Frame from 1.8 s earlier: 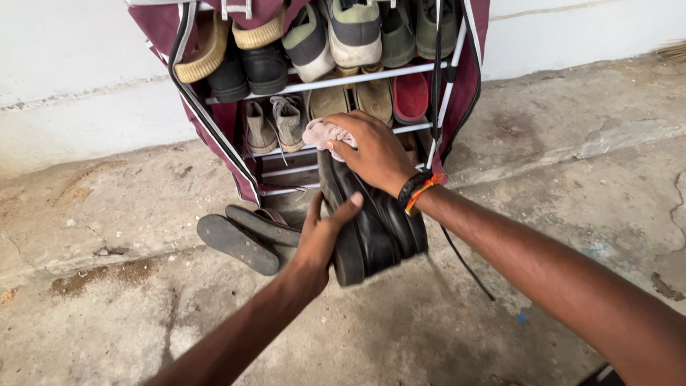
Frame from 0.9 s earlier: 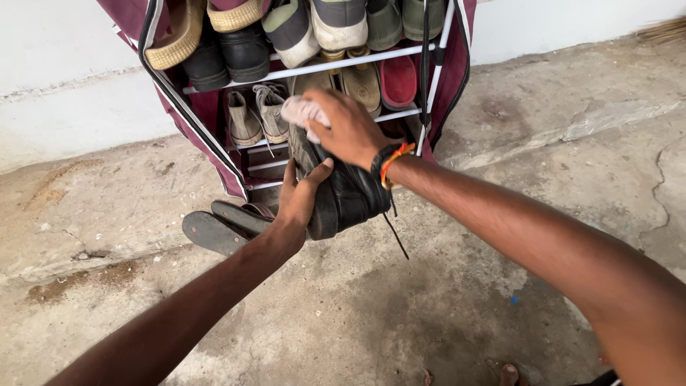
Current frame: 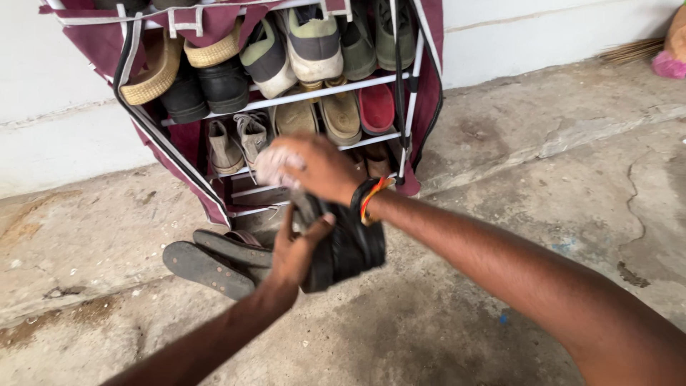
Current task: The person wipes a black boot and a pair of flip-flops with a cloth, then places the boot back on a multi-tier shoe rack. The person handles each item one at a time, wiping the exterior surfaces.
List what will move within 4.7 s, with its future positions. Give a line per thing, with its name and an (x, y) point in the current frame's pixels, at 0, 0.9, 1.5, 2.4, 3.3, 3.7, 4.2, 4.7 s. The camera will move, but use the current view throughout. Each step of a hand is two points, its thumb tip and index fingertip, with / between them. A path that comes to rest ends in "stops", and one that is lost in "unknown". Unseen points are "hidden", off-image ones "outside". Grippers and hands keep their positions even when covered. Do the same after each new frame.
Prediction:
black leather boot: (341, 238) (342, 214) (296, 184) (282, 214) (285, 205) (262, 202) (290, 196) (293, 195)
pink cloth: (277, 167) (313, 116) (316, 115) (245, 174) (278, 139) (267, 147) (312, 141) (317, 145)
left hand: (328, 225)/(289, 209) (323, 219)/(297, 197) (273, 166)/(259, 161) (257, 194)/(259, 197) (262, 189)/(288, 189) (226, 191)/(256, 181) (254, 187)/(284, 185) (259, 190)/(287, 188)
right hand: (283, 167)/(274, 145) (321, 124)/(327, 96) (311, 130)/(323, 107) (260, 179)/(251, 151) (291, 152)/(288, 128) (289, 168)/(293, 145) (320, 172)/(322, 175) (318, 178)/(322, 181)

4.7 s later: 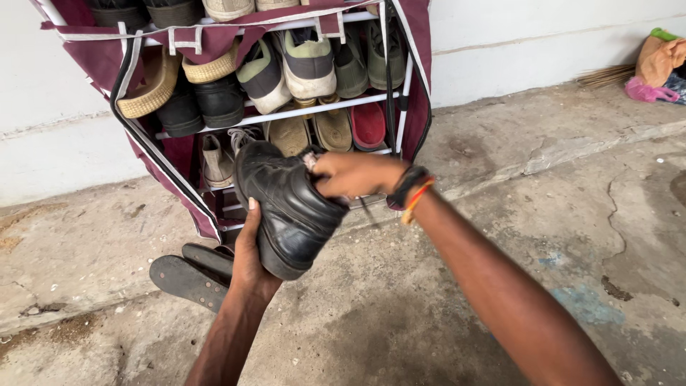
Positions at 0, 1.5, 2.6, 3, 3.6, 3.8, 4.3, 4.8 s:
black leather boot: (287, 209) (256, 184) (256, 190) (274, 204) (280, 207) (271, 222) (287, 205) (269, 209)
pink cloth: (312, 161) (335, 113) (310, 161) (302, 156) (288, 170) (262, 173) (324, 145) (299, 203)
left hand: (253, 204)/(281, 203) (220, 190)/(250, 185) (221, 198)/(249, 192) (238, 204)/(264, 200) (315, 224)/(259, 189) (282, 214)/(258, 202) (288, 215)/(264, 197) (277, 214)/(254, 204)
right hand: (312, 193)/(316, 196) (374, 90)/(363, 93) (302, 152)/(307, 153) (306, 162)/(307, 130) (298, 164)/(300, 139) (269, 182)/(278, 156) (328, 149)/(341, 142) (295, 219)/(308, 191)

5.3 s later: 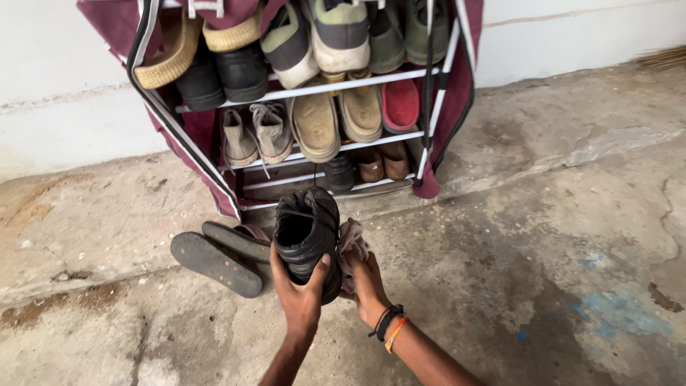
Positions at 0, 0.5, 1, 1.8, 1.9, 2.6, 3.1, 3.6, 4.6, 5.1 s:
black leather boot: (308, 236) (295, 217) (293, 190) (299, 177) (299, 176) (297, 172) (295, 186) stops
pink cloth: (352, 247) (333, 226) (329, 191) (337, 179) (336, 180) (331, 185) (321, 229) (311, 250) (334, 183) (305, 194)
maroon flip-flop: (239, 241) (239, 241) (239, 241) (239, 241) (239, 241) (239, 241) (236, 242) (245, 266) (284, 219) (262, 229)
left hand: (325, 259)/(279, 236) (322, 257)/(277, 230) (320, 219)/(278, 196) (321, 197)/(284, 180) (320, 193)/(284, 179) (321, 185)/(280, 167) (293, 263)/(277, 240) (273, 287)/(278, 278) (236, 219)/(269, 207) (250, 222)/(272, 198)
right hand: (349, 248)/(349, 245) (324, 226)/(322, 225) (322, 194)/(322, 188) (326, 185)/(339, 178) (323, 185)/(338, 177) (321, 194)/(330, 186) (315, 235)/(323, 233) (307, 260)/(319, 248) (312, 208)/(321, 183) (316, 215)/(316, 193)

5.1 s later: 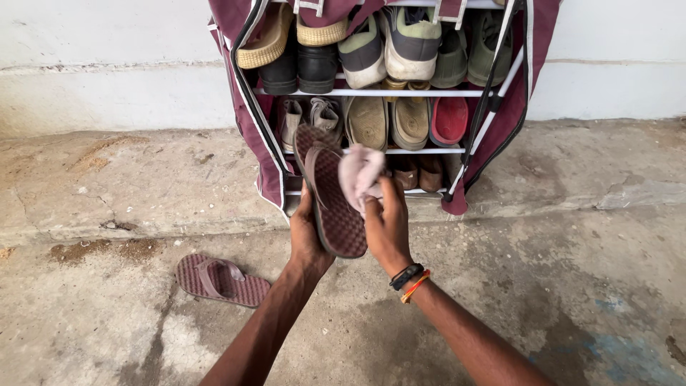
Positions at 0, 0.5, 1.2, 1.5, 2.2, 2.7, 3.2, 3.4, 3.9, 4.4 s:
pink cloth: (361, 175) (312, 212) (309, 221) (348, 183) (317, 198) (330, 191) (369, 165) (354, 182) (374, 174) (346, 231)
maroon flip-flop: (330, 193) (316, 174) (313, 183) (356, 202) (339, 186) (330, 178) (356, 191) (348, 193) (365, 199) (341, 197)
left hand: (308, 191)/(328, 175) (295, 186)/(298, 170) (294, 197)/(304, 183) (336, 200)/(347, 183) (321, 198)/(335, 187) (316, 189)/(310, 168) (343, 196)/(338, 168) (339, 195)/(333, 171) (347, 197)/(355, 176) (320, 185)/(350, 193)
right hand: (368, 195)/(370, 176) (333, 231)/(328, 216) (338, 235)/(322, 212) (356, 193)/(361, 168) (345, 212)/(323, 190) (341, 217)/(340, 195) (361, 180)/(360, 163) (365, 206)/(361, 197) (376, 187)/(369, 168) (347, 254)/(336, 229)

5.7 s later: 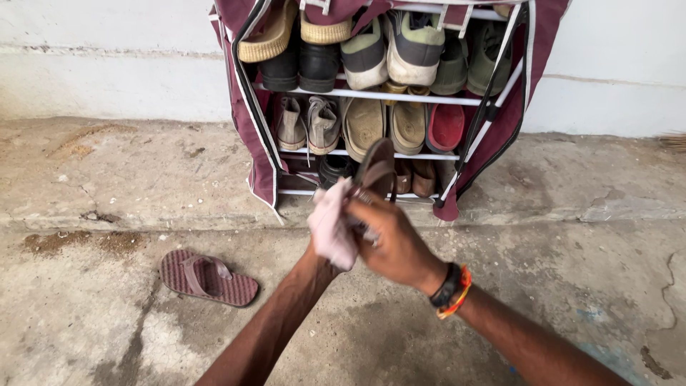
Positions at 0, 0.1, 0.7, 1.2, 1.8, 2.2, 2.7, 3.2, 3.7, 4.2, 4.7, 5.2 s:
pink cloth: (333, 224) (329, 237) (369, 176) (434, 113) (439, 110) (463, 102) (371, 177) (364, 162) (316, 245) (317, 225) (337, 239) (342, 245)
maroon flip-flop: (373, 182) (372, 180) (367, 211) (387, 206) (388, 206) (389, 198) (373, 208) (358, 204) (327, 189) (322, 182) (317, 194) (327, 196)
left hand: (338, 193)/(357, 187) (335, 194)/(353, 187) (357, 196)/(369, 196) (377, 207)/(379, 186) (378, 211)/(378, 188) (378, 203)/(382, 175) (369, 201)/(377, 198) (348, 198)/(360, 192) (350, 223)/(346, 205) (324, 198)/(317, 196) (297, 176)/(325, 176) (305, 186)/(331, 184)
right hand: (337, 239)/(325, 206) (336, 249)/(323, 225) (381, 198)/(375, 188) (426, 134)/(430, 118) (431, 125)/(425, 110) (450, 119)/(444, 111) (378, 191)/(367, 169) (373, 187)/(368, 164) (332, 265)/(319, 242) (319, 245)/(312, 225) (323, 251)/(328, 227) (330, 260)/(338, 224)

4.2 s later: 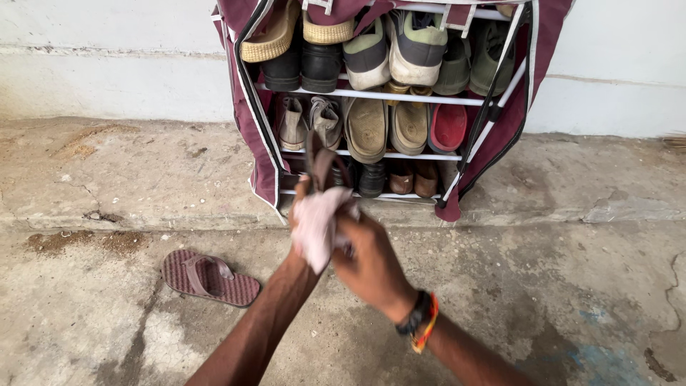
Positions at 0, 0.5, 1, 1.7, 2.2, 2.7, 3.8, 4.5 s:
pink cloth: (319, 225) (340, 239) (345, 245) (433, 203) (360, 242) (403, 192) (365, 247) (372, 233)
maroon flip-flop: (324, 182) (320, 194) (329, 195) (336, 176) (355, 172) (359, 190) (360, 182) (362, 181)
left hand: (326, 198)/(319, 196) (299, 176)/(327, 176) (307, 186)/(333, 184) (335, 196)/(344, 193) (340, 199)/(353, 204) (342, 206)/(349, 216) (342, 210)/(353, 216) (341, 210)/(352, 207)
right hand: (321, 244)/(314, 225) (326, 251)/(330, 226) (332, 259)/(340, 224) (403, 206)/(409, 186) (339, 259)/(344, 226) (386, 200)/(385, 187) (358, 257)/(363, 233) (357, 245)/(361, 222)

